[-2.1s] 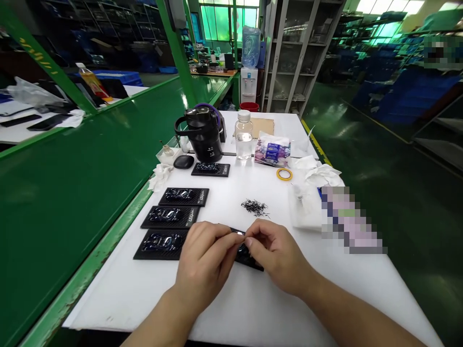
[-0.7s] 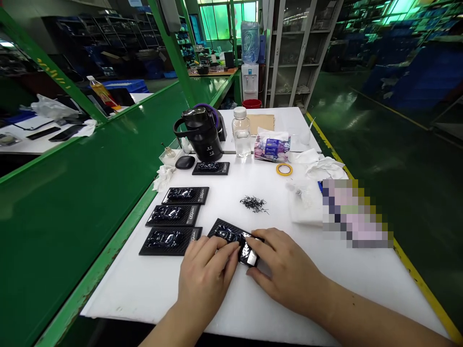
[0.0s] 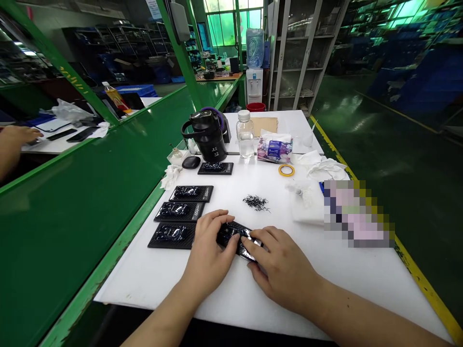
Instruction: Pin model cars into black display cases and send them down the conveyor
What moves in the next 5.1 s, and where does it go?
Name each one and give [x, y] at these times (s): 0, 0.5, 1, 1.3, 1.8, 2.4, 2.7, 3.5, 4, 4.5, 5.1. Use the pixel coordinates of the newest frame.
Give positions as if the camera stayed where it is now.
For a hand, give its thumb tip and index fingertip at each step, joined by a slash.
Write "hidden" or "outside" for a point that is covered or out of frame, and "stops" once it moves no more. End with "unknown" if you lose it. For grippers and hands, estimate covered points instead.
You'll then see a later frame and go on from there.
black display base with model car: [239, 240] [237, 242] [237, 242] [239, 241] [239, 239] [230, 241] [230, 243] [230, 245] [165, 227] outside outside
black display base with model car: [176, 234] [176, 234] [176, 234] [176, 234] [176, 234] [176, 234] [176, 234] [176, 234] [176, 234] [176, 234] [189, 240]
left hand: [232, 234]/[234, 221] [233, 234]/[234, 217] [234, 231]/[232, 207] [234, 229]/[231, 207] [235, 229]/[229, 210] [233, 230]/[228, 210] [234, 233]/[230, 213] [224, 248]/[244, 223] [174, 239]/[183, 210] [30, 235]/[9, 232] [184, 258]/[170, 229]
right hand: [254, 261]/[241, 242] [257, 261]/[241, 241] [257, 260]/[241, 240] [252, 263]/[241, 240] [248, 265]/[241, 239] [253, 264]/[241, 242] [253, 264]/[241, 242] [253, 265]/[241, 243] [279, 219]/[271, 217] [272, 211]/[273, 219] [266, 213]/[267, 222]

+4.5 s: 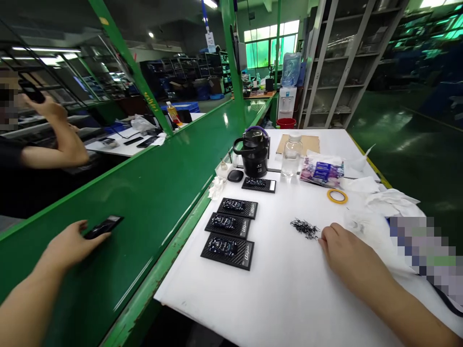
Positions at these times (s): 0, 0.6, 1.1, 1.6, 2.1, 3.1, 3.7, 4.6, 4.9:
black display base with model car: [103, 227] [101, 250] stops
black display base with model car: [227, 251] [246, 255] [297, 267] [302, 265] stops
left hand: [121, 223]/[107, 217] [235, 272]/[224, 240] [281, 265]/[283, 242] [368, 261]/[365, 256] [329, 243]/[330, 246] [313, 242]/[316, 246] [315, 239]/[315, 247] [314, 227]/[313, 236] [316, 228]/[315, 238]
right hand: [326, 239]/[327, 249] [328, 243]/[328, 254] [327, 250]/[319, 251] [371, 256]/[370, 255] [343, 243]/[341, 238] [325, 243]/[326, 250] [325, 243]/[325, 251] [324, 236]/[319, 242] [324, 235]/[320, 241]

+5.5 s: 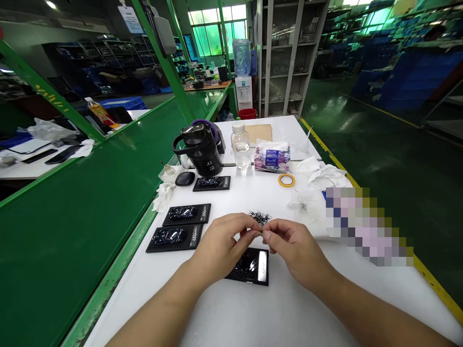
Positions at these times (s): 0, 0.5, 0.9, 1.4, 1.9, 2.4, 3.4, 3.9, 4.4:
left hand: [256, 229]/[260, 234] [256, 194]/[257, 197] [260, 180]/[255, 179] [236, 214]/[237, 218] [259, 240]/[259, 236] [242, 235]/[257, 232] [258, 252]/[263, 245] [265, 254]/[264, 249] [251, 250]/[255, 248]
right hand: [263, 231]/[261, 238] [269, 226]/[261, 221] [280, 224]/[274, 227] [282, 223]/[273, 224] [258, 236]/[258, 235] [261, 238]/[254, 242] [263, 248]/[266, 256] unknown

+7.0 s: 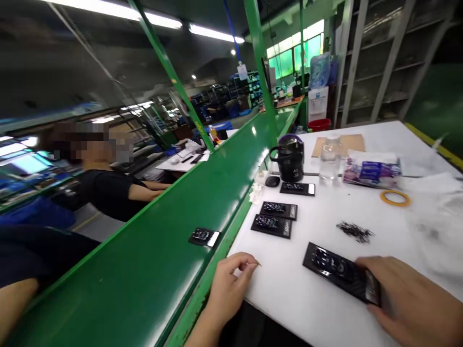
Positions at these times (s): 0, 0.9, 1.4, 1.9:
black display base with model car: [341, 273] [280, 266] stops
left hand: [254, 264]/[257, 270] [273, 265]/[278, 269] [272, 262]/[272, 262] [273, 259]/[269, 256]
right hand: [378, 303]/[356, 271] [294, 297]/[287, 270] [295, 293]/[282, 268] [295, 292]/[280, 267]

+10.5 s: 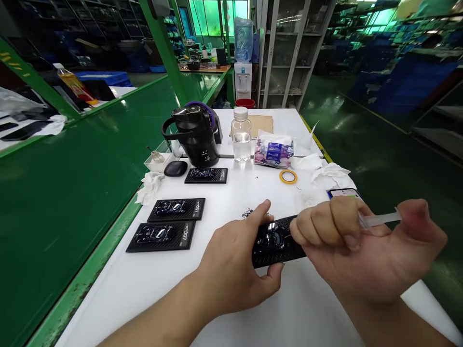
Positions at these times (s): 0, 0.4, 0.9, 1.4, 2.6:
black display base with model car: [279, 241] [277, 241] [277, 241] [261, 237] [252, 193]
glue syringe: [358, 224] [349, 227] [349, 227] [283, 229] [310, 196]
left hand: [272, 261]/[272, 204] [271, 261]/[272, 205] [271, 259]/[272, 204] [255, 244]/[261, 202] [134, 261]/[142, 231]
right hand: [424, 193]/[365, 245] [405, 200]/[354, 250] [398, 201]/[350, 250] [297, 240]/[286, 243] [278, 226]/[271, 231]

